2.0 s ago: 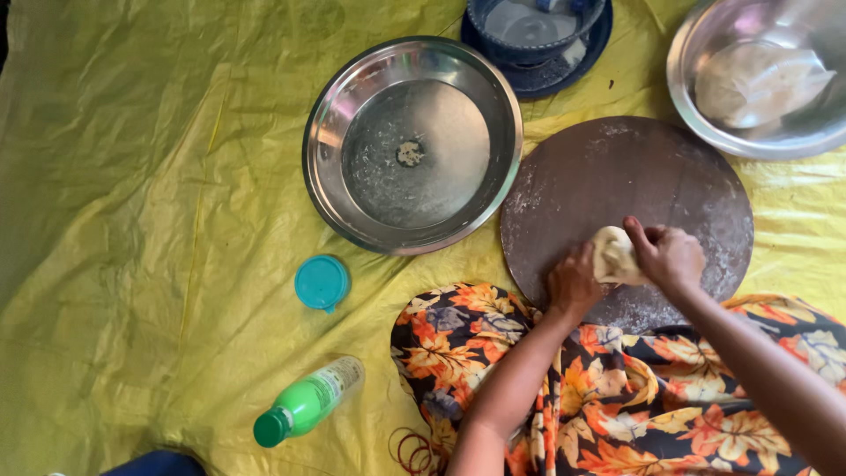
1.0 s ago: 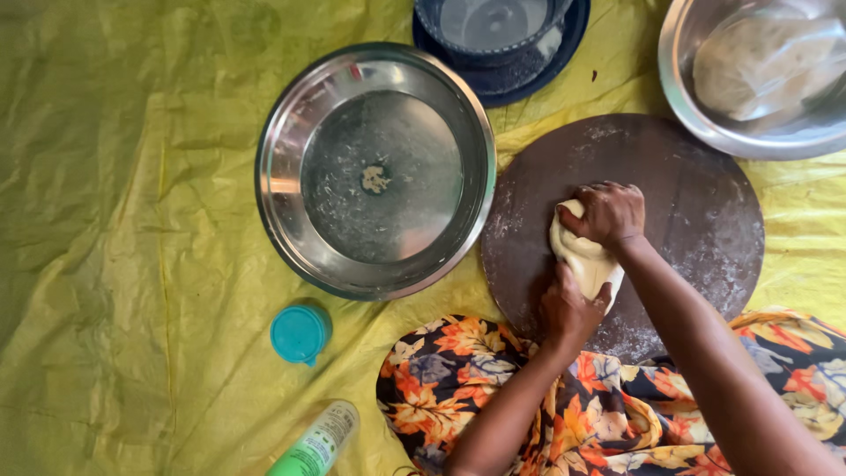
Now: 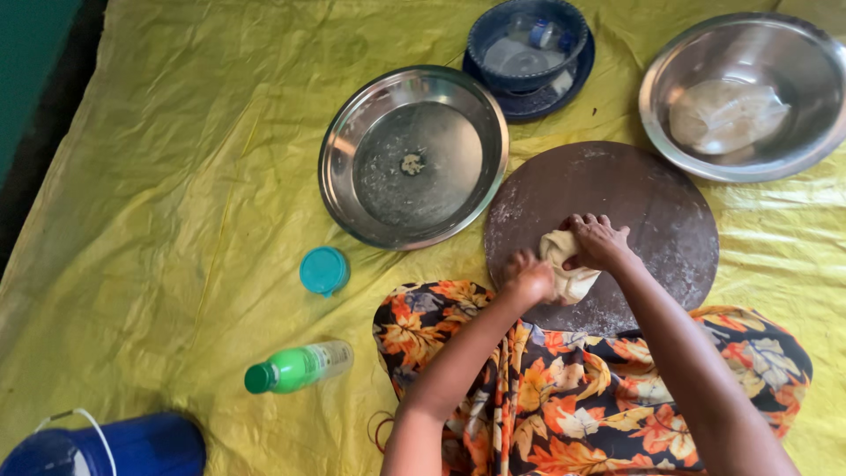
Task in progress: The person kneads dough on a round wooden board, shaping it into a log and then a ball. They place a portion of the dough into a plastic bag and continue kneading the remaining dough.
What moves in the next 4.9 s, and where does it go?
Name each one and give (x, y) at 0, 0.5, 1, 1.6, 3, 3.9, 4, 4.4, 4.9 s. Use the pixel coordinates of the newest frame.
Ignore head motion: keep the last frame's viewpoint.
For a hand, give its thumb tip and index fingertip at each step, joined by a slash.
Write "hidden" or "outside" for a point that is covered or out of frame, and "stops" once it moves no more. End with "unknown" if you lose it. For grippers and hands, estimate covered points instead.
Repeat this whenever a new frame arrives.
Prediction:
left hand: (563, 304)/(535, 257) (558, 257)/(559, 226) (549, 222)/(550, 214) (561, 247)/(565, 215) (554, 245)/(563, 228) (552, 264)/(556, 229) (548, 260)/(555, 228) (537, 239)/(556, 219) (549, 312)/(561, 233)
right hand: (565, 272)/(565, 227) (571, 259)/(569, 220) (577, 228)/(570, 211) (585, 262)/(573, 222) (583, 246)/(574, 224) (564, 258)/(564, 223) (566, 256)/(566, 220) (577, 246)/(570, 215) (573, 307)/(567, 231)

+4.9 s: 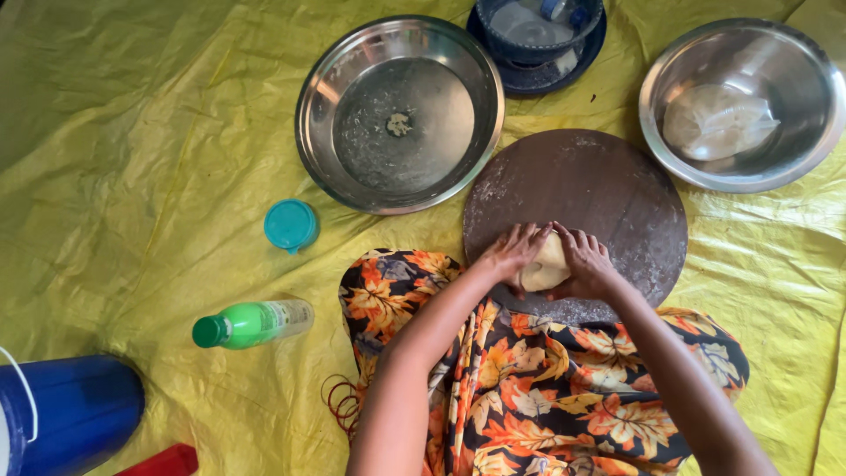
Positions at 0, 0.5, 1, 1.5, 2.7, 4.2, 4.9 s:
lump of pale dough: (545, 262) (544, 246) (549, 220) (554, 234) (547, 232) (636, 192) (521, 243)
left hand: (525, 300)/(548, 222) (515, 240)/(542, 216) (529, 197)/(531, 189) (539, 258)/(550, 206) (529, 224)/(549, 202) (493, 204)/(495, 198) (474, 191)/(477, 184)
right hand: (550, 297)/(556, 221) (545, 262)/(556, 211) (568, 209)/(563, 184) (557, 255)/(560, 203) (559, 243)/(563, 208) (640, 160)/(662, 155) (519, 266)/(497, 247)

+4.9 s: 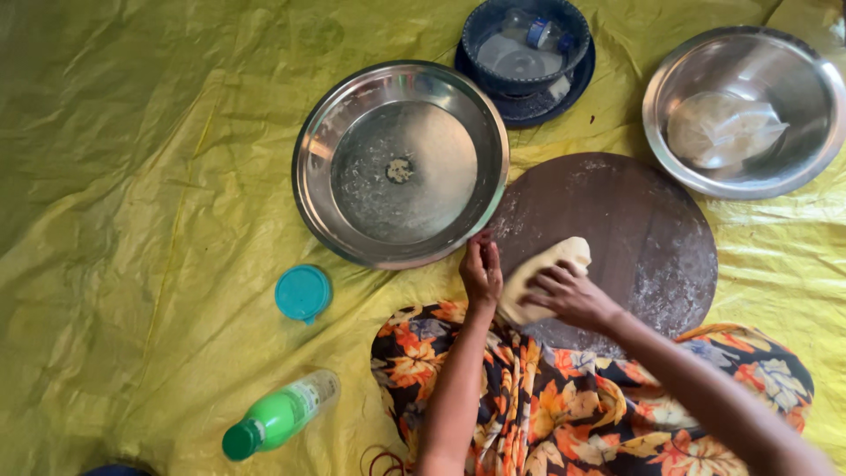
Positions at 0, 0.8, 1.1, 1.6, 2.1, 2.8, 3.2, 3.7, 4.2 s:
lump of pale dough: (545, 280) (568, 318) (549, 299) (558, 222) (621, 218) (597, 239) (589, 226) (592, 228) (600, 261)
left hand: (491, 239)/(490, 230) (472, 257)/(477, 250) (463, 257)/(471, 251) (525, 302)/(496, 252) (521, 302)/(494, 249) (618, 277)/(591, 217) (615, 229)/(575, 202) (616, 224)/(579, 209) (624, 303)/(586, 263)
right hand: (548, 304)/(521, 289) (549, 336)/(551, 296) (558, 303)/(543, 255) (542, 226)/(533, 185) (599, 230)/(607, 184) (586, 265)/(601, 216) (583, 228)/(591, 196) (591, 222)/(596, 206) (600, 290)/(605, 259)

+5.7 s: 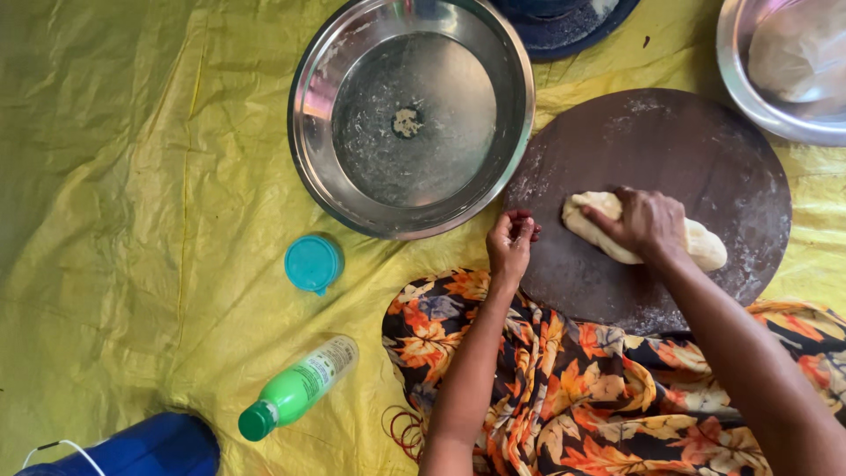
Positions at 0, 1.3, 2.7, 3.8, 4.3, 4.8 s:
lump of pale dough: (644, 231) (665, 198) (645, 209) (651, 202) (653, 236) (648, 274)
right hand: (585, 210)/(614, 195) (537, 177)/(571, 177) (679, 178)/(684, 180) (604, 158)/(615, 162) (589, 249)/(614, 223) (586, 267)/(607, 231)

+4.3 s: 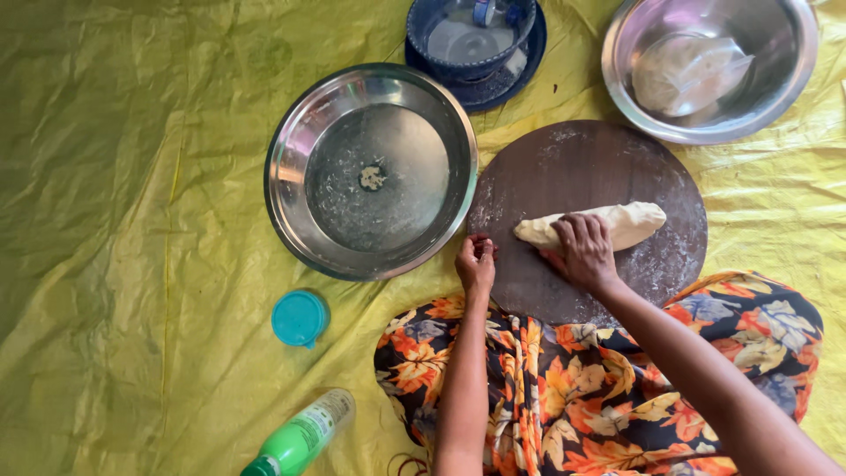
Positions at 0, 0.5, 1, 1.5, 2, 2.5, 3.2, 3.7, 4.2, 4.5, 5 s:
lump of pale dough: (591, 227) (596, 259) (591, 241) (596, 254) (589, 256) (588, 249) (605, 237) (593, 208) (571, 188) (563, 185) (563, 187)
left hand: (489, 240)/(487, 236) (490, 236)/(490, 234) (489, 238)/(489, 236) (507, 246)/(499, 239) (582, 288)/(564, 221) (581, 276)/(571, 215) (587, 272)/(575, 211) (581, 230)/(603, 182) (588, 176)/(549, 169) (573, 133)/(540, 162) (567, 140)/(545, 160)
right hand: (543, 249)/(559, 223) (544, 264)/(555, 230) (535, 225)/(555, 225) (570, 238)/(591, 168) (651, 241)/(634, 193) (597, 275)/(590, 211) (789, 248)/outside (643, 228)/(699, 165) (563, 180)/(576, 164) (563, 148)/(578, 158) (563, 145)/(578, 158)

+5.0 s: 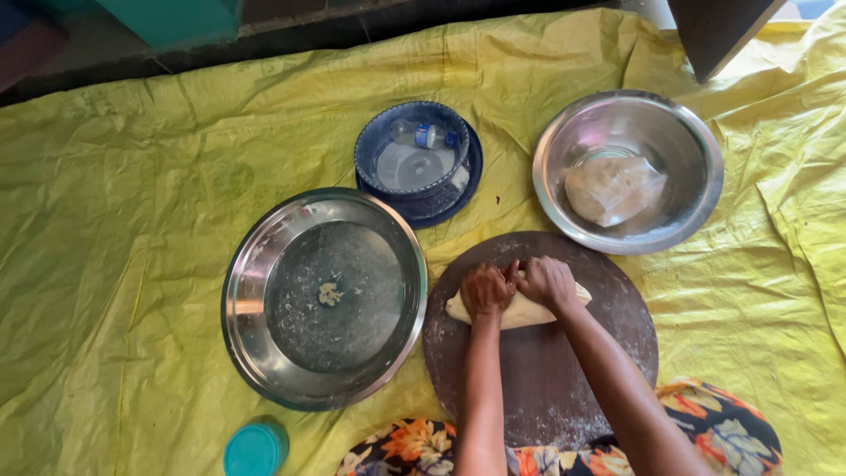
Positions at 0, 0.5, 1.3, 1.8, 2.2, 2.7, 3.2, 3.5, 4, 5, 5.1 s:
lump of pale dough: (518, 304) (529, 325) (536, 307) (529, 331) (526, 343) (522, 349) (512, 343) (507, 332) (504, 325) (501, 328) (497, 317)
left hand: (516, 262)/(499, 278) (534, 309)/(508, 316) (536, 320)/(506, 301) (548, 391)/(512, 351) (455, 355)/(453, 350) (464, 336)/(445, 313) (549, 354)/(499, 308) (536, 311)/(498, 299) (518, 298)/(492, 294) (526, 331)/(489, 302) (517, 305)/(485, 293)
right hand: (514, 265)/(530, 275) (533, 313)/(544, 311) (534, 317)/(559, 300) (557, 384)/(551, 369) (611, 289)/(622, 273) (557, 308)/(547, 274) (512, 332)/(506, 302) (508, 291)/(510, 292) (505, 292)/(505, 289) (501, 329)/(504, 305) (499, 305)/(503, 290)

